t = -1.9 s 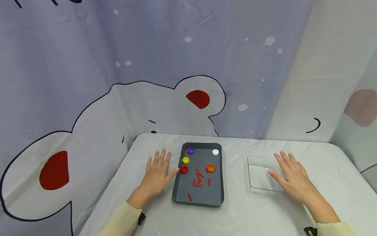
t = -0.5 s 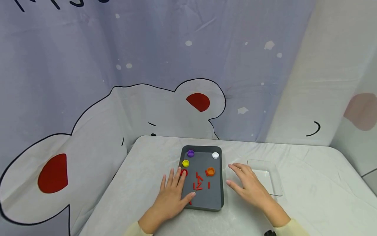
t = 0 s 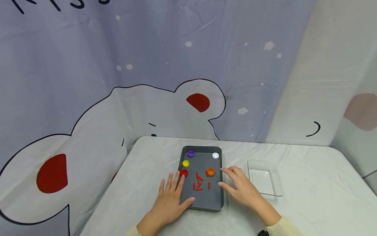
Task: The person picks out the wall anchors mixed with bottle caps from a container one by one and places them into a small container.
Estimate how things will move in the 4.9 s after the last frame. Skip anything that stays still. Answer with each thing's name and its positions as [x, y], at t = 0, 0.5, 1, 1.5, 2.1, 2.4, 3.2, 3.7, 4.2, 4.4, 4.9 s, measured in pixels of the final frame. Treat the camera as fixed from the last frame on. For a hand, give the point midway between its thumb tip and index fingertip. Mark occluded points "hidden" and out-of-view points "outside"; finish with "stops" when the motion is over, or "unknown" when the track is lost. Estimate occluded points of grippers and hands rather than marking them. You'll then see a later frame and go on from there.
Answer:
red wall anchor: [209, 186] [209, 186] [209, 186] [209, 186] [209, 186] [209, 186] [212, 181] [219, 174] [231, 170] [235, 169] [246, 168]
right hand: [217, 175] [211, 177] [208, 181] [207, 184] [206, 186] [206, 186] [210, 182] [216, 175] [228, 170] [232, 169] [243, 168]

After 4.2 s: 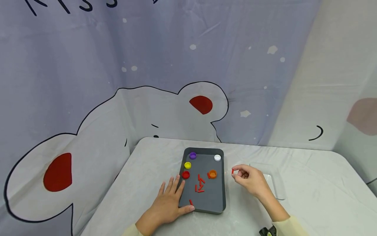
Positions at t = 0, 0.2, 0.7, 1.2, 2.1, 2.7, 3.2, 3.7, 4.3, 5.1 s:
red wall anchor: [233, 172] [237, 171] [248, 170] [258, 170] [261, 183] stops
right hand: [230, 172] [234, 171] [245, 170] [254, 170] [262, 168] [242, 170] [224, 175] [208, 182] [195, 192] [189, 200]

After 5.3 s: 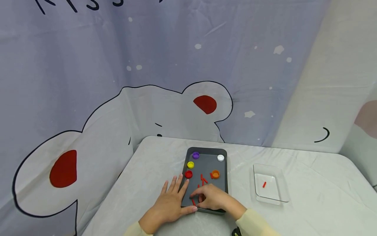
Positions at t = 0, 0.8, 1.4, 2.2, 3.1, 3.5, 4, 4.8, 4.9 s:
red wall anchor: [194, 203] [194, 203] [195, 200] [209, 183] [236, 173] [248, 171] [260, 171] [274, 174] [275, 174]
right hand: [192, 201] [191, 201] [193, 199] [207, 184] [233, 175] [245, 172] [257, 171] [270, 173] [271, 173]

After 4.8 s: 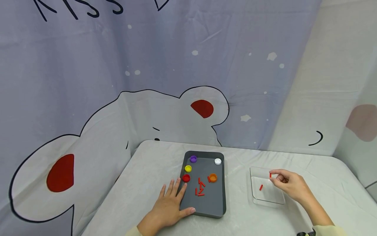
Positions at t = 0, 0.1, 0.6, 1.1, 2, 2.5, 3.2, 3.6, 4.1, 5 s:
red wall anchor: [270, 176] [271, 176] [263, 187] stops
right hand: [266, 175] [267, 175] [258, 172] [239, 171] [218, 176] [209, 178] [202, 181] [202, 181] stops

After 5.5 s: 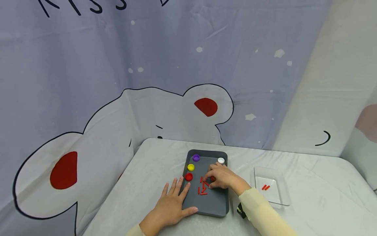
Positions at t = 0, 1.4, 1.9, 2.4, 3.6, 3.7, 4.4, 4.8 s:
red wall anchor: [207, 184] [218, 173] [227, 173] [240, 173] [275, 181] [276, 181] [270, 191] [270, 191]
right hand: [205, 183] [216, 173] [224, 174] [237, 174] [272, 181] [272, 181] [266, 181] [251, 180]

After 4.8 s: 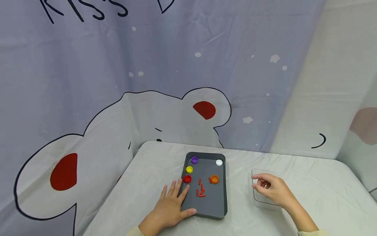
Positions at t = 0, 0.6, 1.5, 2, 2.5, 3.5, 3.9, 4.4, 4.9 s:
right hand: [249, 181] [232, 182] [211, 176] [203, 176] [198, 178] stops

